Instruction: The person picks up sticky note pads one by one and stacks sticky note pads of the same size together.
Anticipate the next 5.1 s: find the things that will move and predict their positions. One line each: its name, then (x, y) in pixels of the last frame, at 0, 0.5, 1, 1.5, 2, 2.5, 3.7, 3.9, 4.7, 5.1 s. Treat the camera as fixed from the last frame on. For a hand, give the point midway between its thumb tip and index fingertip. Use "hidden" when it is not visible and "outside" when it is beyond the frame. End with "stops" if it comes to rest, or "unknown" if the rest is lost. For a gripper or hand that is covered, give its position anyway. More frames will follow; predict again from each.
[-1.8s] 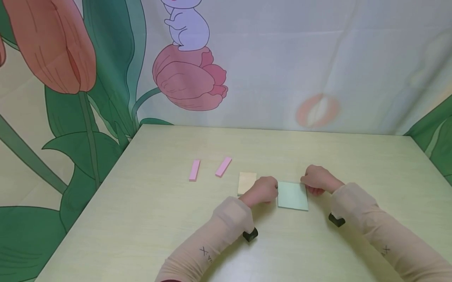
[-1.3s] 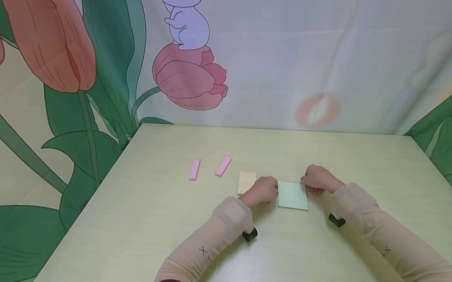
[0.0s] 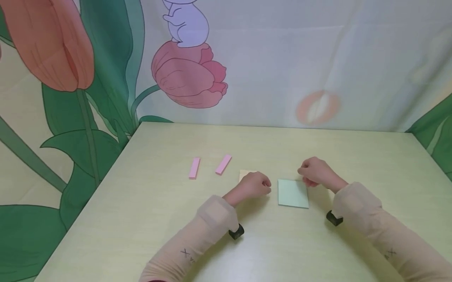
left hand: (260, 183) (264, 188) (267, 186) (267, 187) (266, 185) (266, 186) (230, 175) (227, 172) (214, 162) (215, 161)
right hand: (287, 170) (292, 172) (292, 172) (291, 172) (294, 178) (294, 184) (269, 170) (264, 168) (239, 161) (232, 158)

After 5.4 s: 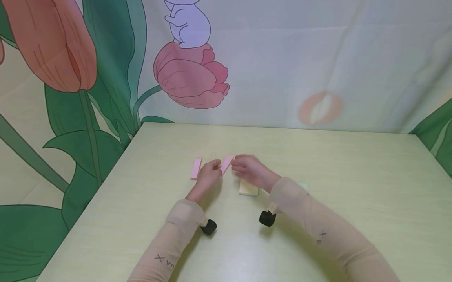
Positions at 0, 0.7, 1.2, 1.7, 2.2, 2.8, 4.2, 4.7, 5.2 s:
narrow pink sticky note pad: (226, 164) (225, 166) (224, 167) (222, 174) (222, 180) (222, 182) (221, 189) stops
left hand: (216, 162) (216, 164) (216, 166) (215, 170) (214, 174) (215, 177) (214, 175) (207, 164) (196, 159)
right hand: (229, 158) (223, 160) (220, 163) (218, 169) (219, 174) (221, 176) (221, 174) (216, 167) (209, 163)

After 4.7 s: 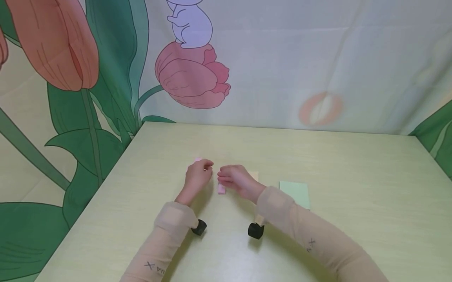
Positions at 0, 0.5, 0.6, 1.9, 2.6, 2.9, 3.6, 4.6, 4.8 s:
narrow pink sticky note pad: (198, 160) (198, 160) (198, 160) (199, 168) (200, 175) (201, 179) (203, 183) stops
left hand: (208, 164) (197, 159) (195, 160) (194, 168) (194, 174) (195, 175) (198, 178) (197, 169) (199, 170)
right hand: (216, 167) (210, 162) (209, 162) (199, 164) (201, 169) (201, 171) (203, 175) (233, 181) (236, 182)

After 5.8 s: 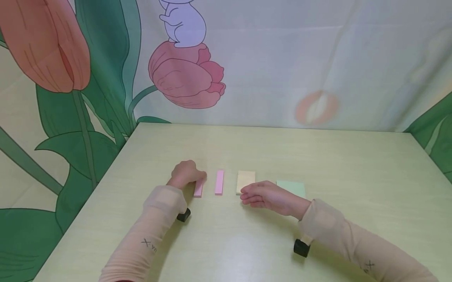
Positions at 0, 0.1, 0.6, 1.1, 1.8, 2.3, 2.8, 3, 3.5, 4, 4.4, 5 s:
narrow pink sticky note pad: (199, 186) (199, 186) (198, 186) (202, 187) (213, 184) (218, 184) stops
left hand: (196, 173) (196, 172) (195, 172) (198, 171) (208, 169) (214, 169) (215, 169) (214, 170) (209, 168) (207, 174) stops
right hand: (237, 187) (237, 186) (239, 186) (239, 186) (238, 191) (236, 193) (233, 191) (232, 190) (230, 179) (225, 168) (221, 169) (220, 169)

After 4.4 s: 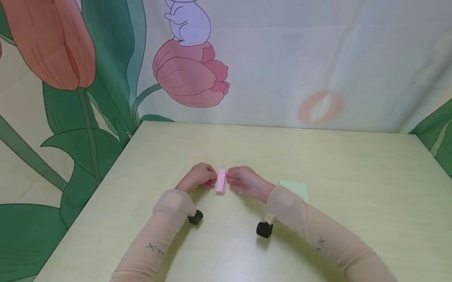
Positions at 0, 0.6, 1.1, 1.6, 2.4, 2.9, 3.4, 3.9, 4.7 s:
left hand: (213, 173) (213, 173) (214, 171) (208, 169) (209, 189) (213, 188) (213, 188) (211, 188) (215, 173)

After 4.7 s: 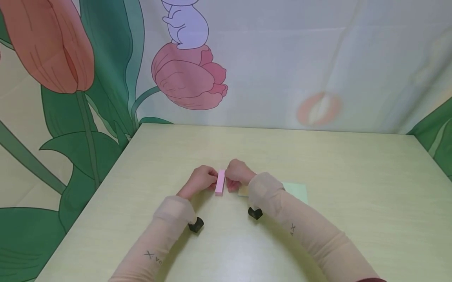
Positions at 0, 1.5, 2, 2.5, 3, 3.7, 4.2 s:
left hand: (214, 175) (214, 173) (211, 173) (210, 172) (222, 172) (229, 180) (229, 180)
right hand: (223, 173) (221, 174) (226, 167) (245, 164) (252, 172) (250, 176) (250, 177)

